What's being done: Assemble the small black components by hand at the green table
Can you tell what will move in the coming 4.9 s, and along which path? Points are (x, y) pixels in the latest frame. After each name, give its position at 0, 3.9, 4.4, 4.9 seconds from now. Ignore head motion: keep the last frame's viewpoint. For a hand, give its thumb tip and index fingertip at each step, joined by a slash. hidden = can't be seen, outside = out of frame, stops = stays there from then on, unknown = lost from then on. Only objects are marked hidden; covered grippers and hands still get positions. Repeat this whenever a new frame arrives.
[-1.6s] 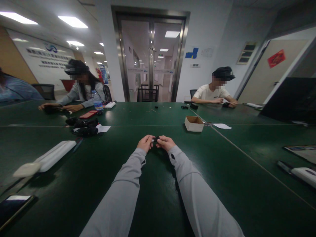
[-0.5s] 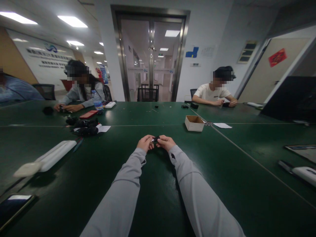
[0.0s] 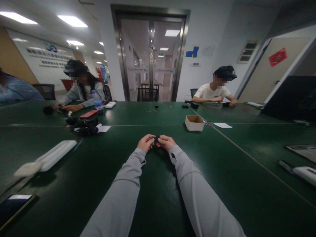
small black component with metal screw: (156, 139) (151, 144) (147, 142) (149, 139)
left hand: (154, 140)/(155, 137) (156, 148)/(153, 143) (154, 144)/(150, 142) unknown

